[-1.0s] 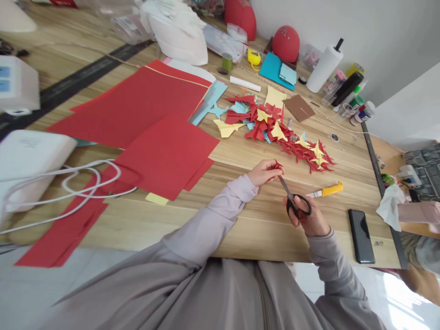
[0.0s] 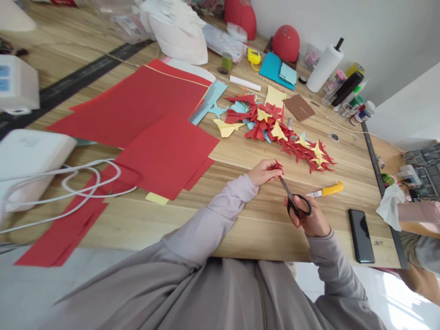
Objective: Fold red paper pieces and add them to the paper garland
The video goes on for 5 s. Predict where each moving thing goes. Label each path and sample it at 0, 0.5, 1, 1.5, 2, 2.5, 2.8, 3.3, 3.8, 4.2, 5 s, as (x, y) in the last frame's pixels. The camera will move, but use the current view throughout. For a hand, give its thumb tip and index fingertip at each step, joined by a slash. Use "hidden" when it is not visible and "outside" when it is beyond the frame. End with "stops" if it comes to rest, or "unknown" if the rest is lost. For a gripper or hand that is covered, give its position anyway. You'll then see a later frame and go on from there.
right hand: (294, 196)/(284, 204) (293, 196)/(285, 205) (294, 196)/(285, 205) (294, 195)/(286, 206) (295, 195)/(287, 205) (295, 195)/(286, 205) (293, 197)/(284, 205) (293, 198)/(284, 206) (293, 197)/(287, 208) (293, 197)/(286, 207) (290, 204)/(285, 206)

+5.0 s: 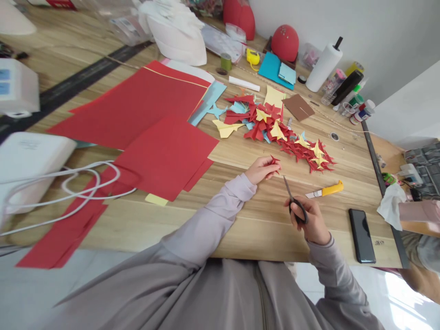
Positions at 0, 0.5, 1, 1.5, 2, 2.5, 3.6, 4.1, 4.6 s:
black-handled scissors: (293, 202) (293, 186) stops
left hand: (282, 166)/(280, 169) (284, 163)/(276, 167) (284, 164)/(277, 170) (284, 172)/(281, 156) (283, 168)/(279, 157) (285, 169)/(281, 160) stops
right hand: (290, 205)/(285, 206) (291, 193)/(294, 186) (282, 175)/(282, 167) (284, 169)/(282, 171) (283, 169)/(282, 170) (285, 169)/(284, 171) (283, 169)/(282, 172) (294, 166)/(290, 171) (284, 172)/(282, 172)

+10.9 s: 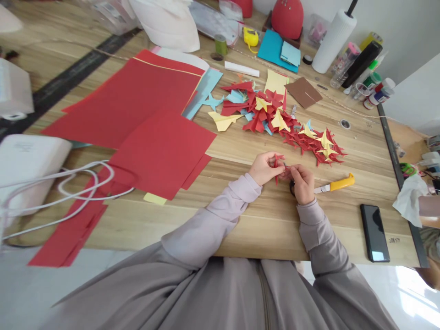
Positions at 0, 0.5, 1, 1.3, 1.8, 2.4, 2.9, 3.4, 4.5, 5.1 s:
right hand: (291, 166)/(285, 171) (287, 171)/(284, 170) (284, 174)/(279, 169) (291, 169)/(286, 167) (286, 168)/(284, 169) (286, 168)/(285, 170) (288, 170)/(287, 171) (289, 169)/(286, 168) (289, 168)/(287, 169) (271, 179)/(273, 176)

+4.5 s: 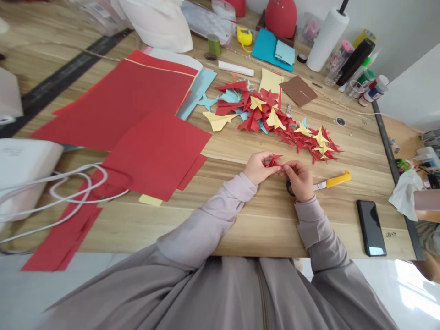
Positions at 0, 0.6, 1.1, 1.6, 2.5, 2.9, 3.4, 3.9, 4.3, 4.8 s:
left hand: (284, 170)/(282, 159) (281, 161)/(274, 156) (285, 175)/(272, 157) (269, 172)/(278, 160) (271, 170)/(279, 167) (271, 171)/(279, 167) (279, 178)/(284, 175) (280, 176)/(280, 171) (269, 164)/(265, 136) (275, 169)/(266, 158)
right hand: (285, 166)/(284, 167) (267, 177)/(270, 174) (284, 167)/(281, 164) (289, 171)/(283, 170) (278, 172)/(273, 178) (277, 172)/(274, 177) (281, 175)/(279, 181) (280, 179)/(280, 174) (293, 165)/(292, 168) (286, 166)/(286, 173)

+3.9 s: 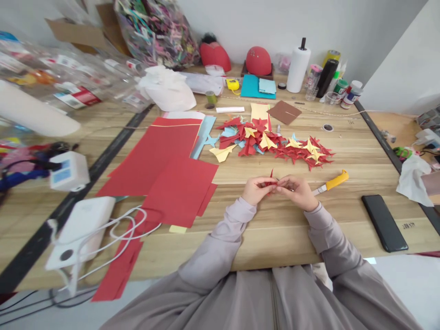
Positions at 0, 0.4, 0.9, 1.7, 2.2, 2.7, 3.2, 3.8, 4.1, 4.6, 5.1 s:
black-handled scissors: (298, 192) (298, 192) (294, 190) (288, 188) (289, 188) (292, 195) (283, 204) stops
small folded red paper piece: (272, 181) (278, 174) (272, 176) (265, 172) (266, 172) (267, 171) (272, 176) stops
left hand: (278, 187)/(278, 183) (266, 178)/(259, 157) (273, 182)/(263, 174) (269, 175)/(269, 169) (268, 173)/(269, 169) (270, 177)/(271, 172) (276, 185)/(278, 179) (274, 184)/(276, 181) stops
right hand: (277, 189)/(277, 185) (286, 175)/(287, 178) (280, 178)/(282, 183) (293, 187)/(294, 187) (297, 195)/(296, 189) (293, 207)/(290, 191) (288, 207)/(277, 206) stops

